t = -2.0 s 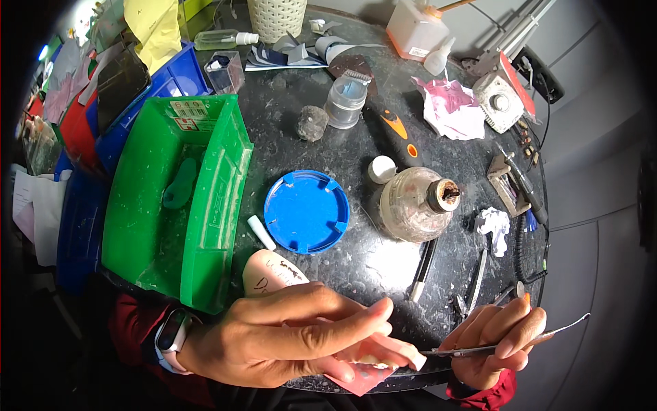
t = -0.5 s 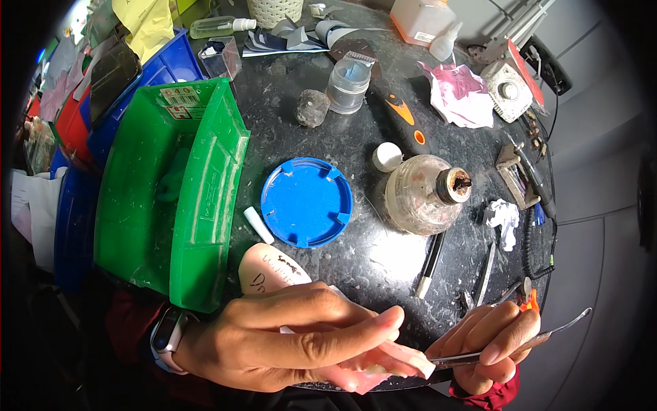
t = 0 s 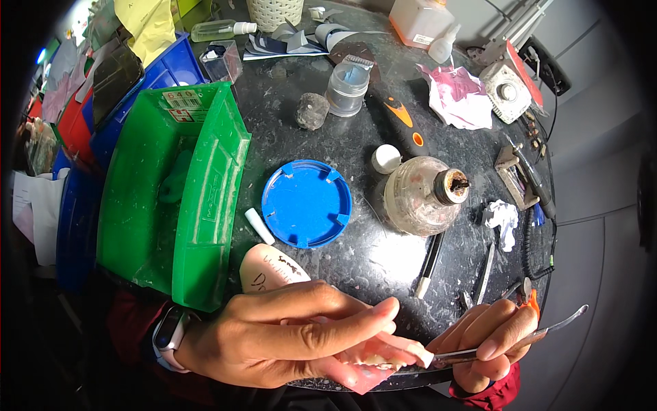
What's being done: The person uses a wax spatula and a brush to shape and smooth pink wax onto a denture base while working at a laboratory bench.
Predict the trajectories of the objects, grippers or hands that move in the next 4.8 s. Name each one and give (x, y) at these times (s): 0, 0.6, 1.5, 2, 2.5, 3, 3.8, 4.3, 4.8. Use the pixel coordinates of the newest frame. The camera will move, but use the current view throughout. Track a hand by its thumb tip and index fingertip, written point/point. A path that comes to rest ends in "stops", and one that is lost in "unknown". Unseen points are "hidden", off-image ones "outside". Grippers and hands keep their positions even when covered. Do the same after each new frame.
pink wax denture with white teeth: (381, 353) (378, 351) (382, 363) (380, 365) (366, 344) (362, 323) (357, 320) (371, 313) (366, 315)
metal wax spatula with brown handle: (486, 351) (484, 351) (516, 325) (514, 297) (503, 307) (447, 317) (434, 320) (452, 303) (435, 345)
left hand: (362, 397)/(392, 315) (354, 392)/(385, 307) (344, 369)/(390, 324) (347, 376)/(387, 344) (339, 355)/(375, 300) (336, 341)/(355, 255) (331, 338)/(358, 267) (344, 345)/(374, 259) (359, 372)/(383, 258)
right hand: (493, 377)/(493, 340) (507, 370)/(502, 336) (559, 328)/(538, 319) (532, 344)/(531, 304) (473, 361)/(479, 330) (392, 356)/(420, 350) (397, 366)/(404, 355) (385, 344)/(430, 336) (406, 376)/(400, 371)

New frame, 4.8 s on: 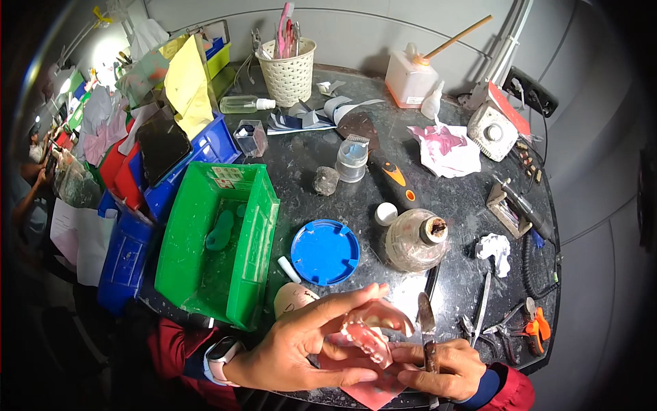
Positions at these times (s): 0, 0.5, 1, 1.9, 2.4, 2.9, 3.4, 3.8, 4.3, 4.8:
pink wax denture with white teeth: (370, 329) (358, 330) (359, 331) (355, 331) (358, 332) (361, 338) (368, 346) (363, 345) (366, 339) (368, 338)
metal wax spatula with brown handle: (430, 354) (467, 335) (519, 256) (499, 257) (499, 251) (502, 251) (500, 251) (505, 254) (456, 358) (458, 361)
left hand: (366, 375)/(377, 283) (361, 377)/(366, 290) (360, 375)/(370, 295) (360, 383)/(366, 292) (363, 380)/(370, 299) (367, 384)/(370, 308) (362, 379)/(369, 313) (363, 378)/(364, 314) (362, 377)/(365, 306) (368, 376)/(371, 308)
right hand: (408, 383)/(400, 375) (416, 374)/(426, 362) (529, 264)/(526, 231) (510, 256)/(502, 247) (507, 251)/(503, 242) (512, 250)/(506, 244) (512, 252)/(506, 244) (521, 256)/(513, 247) (460, 375)/(488, 343) (453, 381)/(485, 346)

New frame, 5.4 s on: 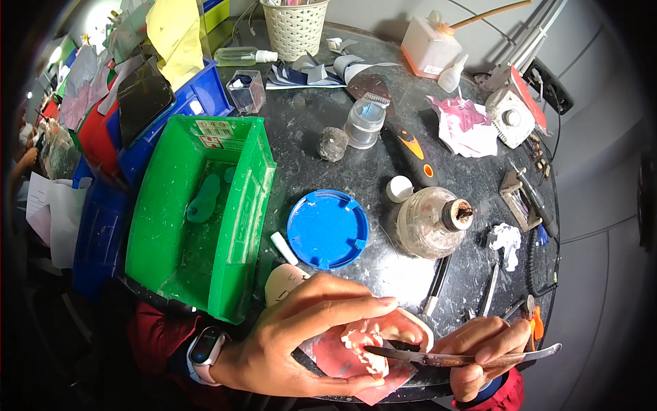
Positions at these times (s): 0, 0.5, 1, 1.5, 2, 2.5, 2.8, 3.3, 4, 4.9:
pink wax denture with white teeth: (375, 336) (375, 335) (374, 335) (370, 333) (369, 333) (370, 332) (369, 332) (370, 331) (355, 327) (334, 323)
metal wax spatula with brown handle: (463, 360) (460, 358) (462, 358) (463, 359) (457, 363) (456, 356) (457, 356) (458, 355) (522, 271) (517, 264)
left hand: (374, 380)/(392, 305) (377, 384)/(384, 307) (377, 382)/(391, 305) (375, 378)/(393, 296) (375, 380)/(396, 295) (373, 381)/(386, 295) (374, 380)/(386, 297) (377, 385)/(381, 296) (364, 376)/(348, 300) (367, 369)/(343, 288)
right hand: (463, 377)/(493, 343) (460, 373)/(488, 341) (465, 370)/(488, 337) (472, 372)/(497, 337) (465, 376)/(489, 339) (466, 370)/(490, 335) (467, 370)/(488, 337) (463, 367)/(488, 336) (533, 280)/(533, 268) (532, 271)/(526, 259)

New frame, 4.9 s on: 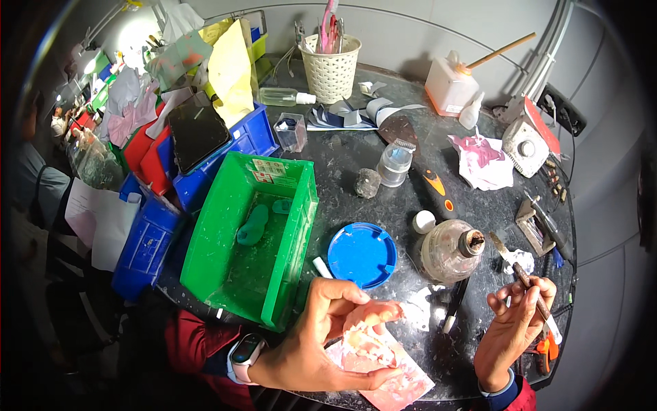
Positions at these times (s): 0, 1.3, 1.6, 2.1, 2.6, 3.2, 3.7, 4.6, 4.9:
pink wax denture with white teeth: (364, 331) (374, 320) (373, 315) (379, 320) (380, 316) (378, 320) (375, 331) (394, 340) (394, 333)
left hand: (389, 373)/(374, 300) (379, 353)/(369, 265) (372, 349)/(367, 251) (362, 324)/(377, 263) (359, 314)/(378, 266) (359, 329)/(373, 266) (376, 361)/(358, 279) (373, 370)/(376, 336) (378, 361)/(383, 341)

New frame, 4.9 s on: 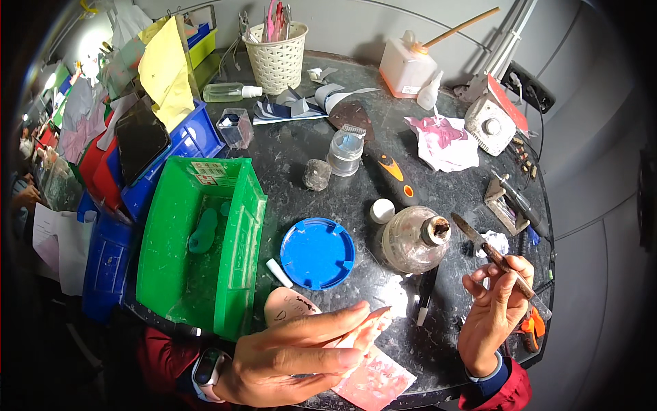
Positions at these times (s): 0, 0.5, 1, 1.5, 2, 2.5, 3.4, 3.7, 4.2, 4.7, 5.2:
pink wax denture with white teeth: (359, 335) (356, 344) (350, 340) (349, 340) (358, 343) (359, 345) (352, 342) (347, 341) (360, 348) (368, 342) (367, 346)
metal wax spatula with brown handle: (504, 265) (480, 374) (432, 388) (434, 388) (442, 394) (483, 379) (438, 389) (443, 388) (459, 380) (455, 381) (448, 388)
left hand: (349, 363)/(344, 348) (354, 375)/(334, 285) (344, 372)/(331, 281) (344, 374)/(333, 285) (351, 372)/(342, 284) (353, 377)/(345, 286) (342, 371)/(338, 278) (338, 368)/(332, 275) (345, 367)/(352, 333) (348, 375)/(353, 357) (344, 388)/(362, 389)
right hand: (513, 274)/(509, 254) (491, 392)/(507, 374) outside/(444, 399) outside/(451, 399) outside/(460, 405) (465, 405)/(499, 384) outside/(456, 400) outside/(462, 397) (458, 402)/(474, 381) (451, 405)/(464, 382) outside/(462, 388)

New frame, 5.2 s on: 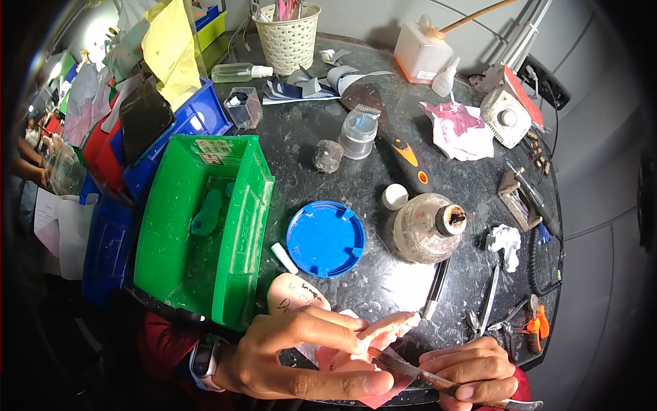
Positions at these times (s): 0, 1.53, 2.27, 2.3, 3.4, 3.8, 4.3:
metal wax spatula with brown handle: (455, 388) (480, 311) (473, 322) (473, 322) (470, 305) stops
left hand: (348, 383)/(367, 387) (350, 374)/(360, 282) (340, 337)/(362, 293) (342, 337)/(364, 294) (354, 370)/(365, 293) (351, 361)/(374, 318) (348, 358)/(376, 329)
right hand: outside/(470, 389) (415, 356)/(456, 346) (413, 355)/(437, 365) (415, 356)/(437, 364) (416, 344)/(448, 333) (412, 345)/(440, 336) (413, 348)/(442, 340)

